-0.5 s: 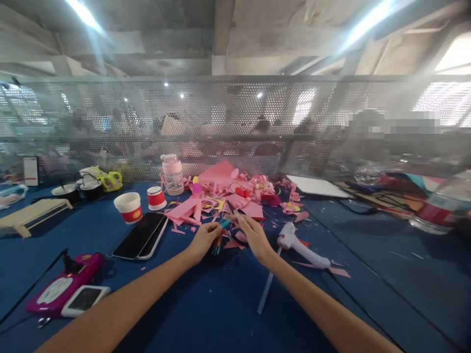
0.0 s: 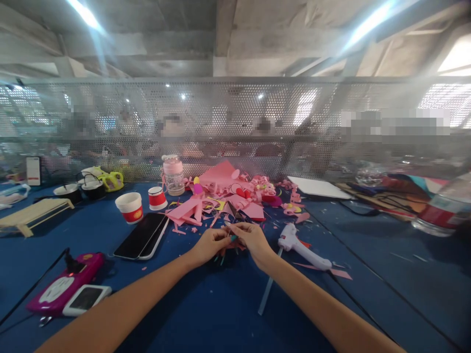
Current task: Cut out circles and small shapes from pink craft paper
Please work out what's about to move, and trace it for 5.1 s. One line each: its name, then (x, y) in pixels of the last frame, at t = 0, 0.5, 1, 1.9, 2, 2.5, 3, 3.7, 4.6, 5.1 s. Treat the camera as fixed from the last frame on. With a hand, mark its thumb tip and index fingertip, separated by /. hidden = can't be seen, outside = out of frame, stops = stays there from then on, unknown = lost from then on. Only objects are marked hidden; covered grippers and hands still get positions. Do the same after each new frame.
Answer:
long plain pink paper piece: (247, 207) (247, 207) (247, 207) (244, 193) (236, 194) (210, 210) (222, 232) (224, 255) (204, 226) (212, 228)
small thin pink paper strip: (228, 229) (266, 211) (266, 207) hidden hidden hidden hidden hidden hidden hidden
left hand: (234, 237)/(225, 249) (233, 236)/(230, 242) (237, 251)/(242, 249) (236, 241)/(240, 237) (232, 232)/(237, 228) (212, 209)/(210, 204) (223, 222)/(221, 221) (223, 231)/(220, 227) (195, 213)/(193, 209) (198, 215)/(190, 204)
right hand: (229, 225)/(226, 229) (266, 206)/(262, 213) (258, 208)/(255, 211) (253, 202)/(252, 202) (250, 206)/(250, 204) (236, 218)/(237, 222) (246, 210)/(247, 221) (220, 238)/(229, 244) (231, 223)/(234, 229) (232, 225)/(236, 232)

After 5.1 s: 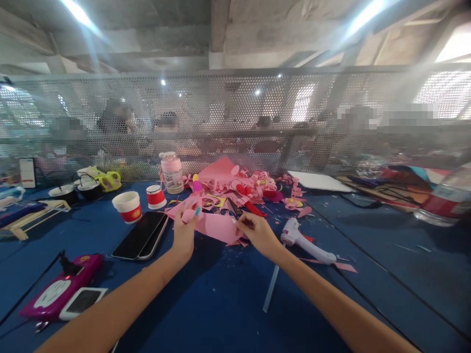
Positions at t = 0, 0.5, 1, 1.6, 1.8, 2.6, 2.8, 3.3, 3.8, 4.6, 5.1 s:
long plain pink paper piece: (213, 225) (222, 263) (217, 256) (217, 259) (217, 259) (217, 267) (219, 265) (219, 255) (217, 241) (219, 256) (212, 260)
left hand: (198, 212)/(190, 201) (232, 247)/(232, 232) (225, 241)/(228, 228) (228, 247)/(231, 231) (222, 227)/(227, 231) (223, 246)/(225, 238) (222, 249)/(226, 236) (224, 238)/(223, 228) (218, 236)/(221, 225) (220, 236)/(223, 228) (220, 246)/(221, 222)
right hand: (234, 221)/(238, 229) (236, 218)/(240, 227) (236, 227)/(241, 232) (237, 238)/(246, 236) (238, 239)/(248, 237) (237, 239)/(233, 238) (237, 236)/(232, 236) (245, 228)/(234, 231) (247, 226)/(234, 227) (234, 227)/(229, 225) (241, 220)/(239, 221)

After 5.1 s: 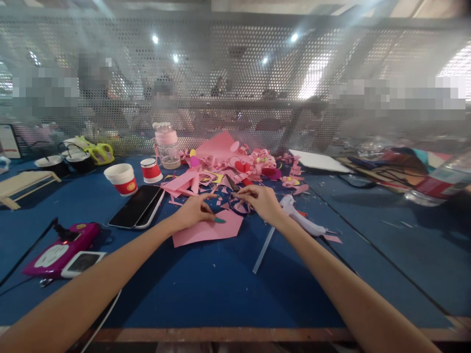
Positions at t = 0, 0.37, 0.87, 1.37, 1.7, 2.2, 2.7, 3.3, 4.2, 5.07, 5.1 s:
white hot glue gun: (295, 215) (295, 215) (291, 211) (287, 208) (285, 194) (282, 187) (263, 198) (266, 192) (267, 194) stops
long plain pink paper piece: (209, 229) (211, 228) (211, 228) (211, 228) (211, 228) (188, 221) (213, 219) stops
small thin pink paper strip: (234, 194) (230, 202) (213, 192) (210, 193) (199, 185) hidden hidden hidden hidden hidden hidden
left hand: (217, 218)/(219, 196) (217, 213)/(215, 184) (212, 205)/(215, 205) (212, 203)/(213, 203) (201, 192)/(203, 190) (220, 212)/(225, 214) (219, 203)/(225, 212) (226, 230)/(226, 240) (214, 206)/(215, 212) (221, 213)/(219, 220) (220, 212)/(218, 219)
right hand: (239, 194)/(237, 196) (233, 202)/(233, 204) (257, 186)/(260, 176) (291, 220)/(288, 204) (280, 201)/(288, 195) (278, 186)/(268, 194) (256, 196)/(253, 193) (252, 194)/(252, 199) (256, 193)/(256, 201) (257, 188)/(256, 191) (258, 187)/(258, 190)

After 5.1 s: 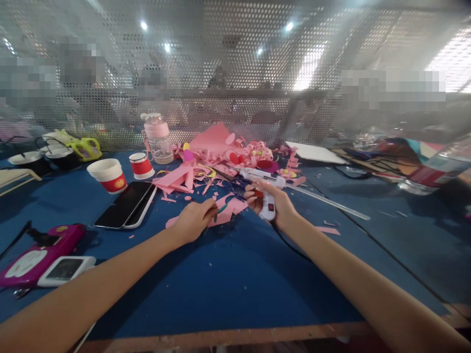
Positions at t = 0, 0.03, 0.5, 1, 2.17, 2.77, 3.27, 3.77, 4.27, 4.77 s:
white hot glue gun: (267, 186) (269, 185) (273, 185) (266, 189) (287, 192) (288, 204) stops
long plain pink paper piece: (205, 216) (205, 216) (205, 216) (205, 216) (205, 216) (205, 216) (205, 216) (213, 222) (181, 173) (206, 192)
left hand: (216, 209)/(214, 216) (215, 208)/(213, 215) (199, 198)/(199, 205) (197, 202)/(199, 205) (200, 196)/(199, 205) (207, 198)/(208, 206) (220, 211)/(217, 197) (214, 224)/(214, 196) (160, 169)/(152, 160) (191, 193)/(208, 178)
right hand: (255, 181)/(253, 184) (256, 180)/(255, 183) (256, 184)/(256, 182) (249, 190)/(251, 188) (278, 202)/(289, 188) (247, 197)/(250, 175) (246, 195)/(247, 196) (250, 194)/(249, 194) (240, 202)/(238, 201) (245, 201)/(249, 203)

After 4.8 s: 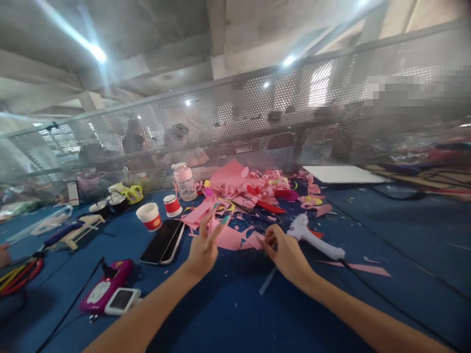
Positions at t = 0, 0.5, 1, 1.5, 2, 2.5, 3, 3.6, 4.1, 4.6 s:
long plain pink paper piece: (221, 234) (222, 233) (253, 204) (260, 179) (258, 215) stops
left hand: (212, 232)/(222, 220) (216, 236)/(221, 230) (244, 208)/(252, 210) (267, 172)/(255, 156) (203, 215)/(205, 204) (179, 230)/(175, 216) (187, 203)/(184, 204) (230, 172)/(220, 162) (229, 175)/(224, 165) unknown
right hand: (262, 237)/(267, 240) (259, 240)/(264, 240) (255, 242)/(260, 244) (257, 243)/(259, 243) (253, 251)/(257, 252) (252, 251)/(256, 252) (252, 251)/(256, 252) (255, 255)/(256, 253) stops

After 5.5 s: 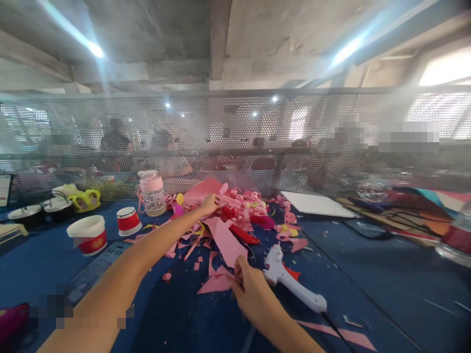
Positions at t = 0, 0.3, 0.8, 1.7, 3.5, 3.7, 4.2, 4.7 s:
dark blue-handled scissors: (230, 250) (230, 250) (230, 250) (230, 250) (230, 250) (230, 250) (219, 240) (216, 214)
white hot glue gun: (285, 277) (285, 277) (285, 277) (287, 283) (274, 273) stops
long plain pink paper piece: (227, 241) (227, 241) (227, 241) (227, 241) (216, 227) (214, 232) hidden hidden
pink paper with two drawn circles: (200, 194) (201, 194) (208, 180) (171, 212) (181, 206) (179, 206) (180, 201) (183, 197)
left hand: (221, 204)/(219, 201) (215, 194)/(215, 196) (192, 178)/(189, 176) (161, 192)/(168, 189) (179, 189)/(180, 188) (176, 186)/(180, 183) (172, 178)/(182, 174) (175, 174)/(178, 166)
right hand: (235, 277)/(235, 277) (241, 274)/(242, 273) (226, 278)/(230, 279) (303, 303)/(300, 294) (220, 208)/(224, 215) (230, 243)/(237, 238) (223, 245)/(226, 246) (220, 215)/(215, 221)

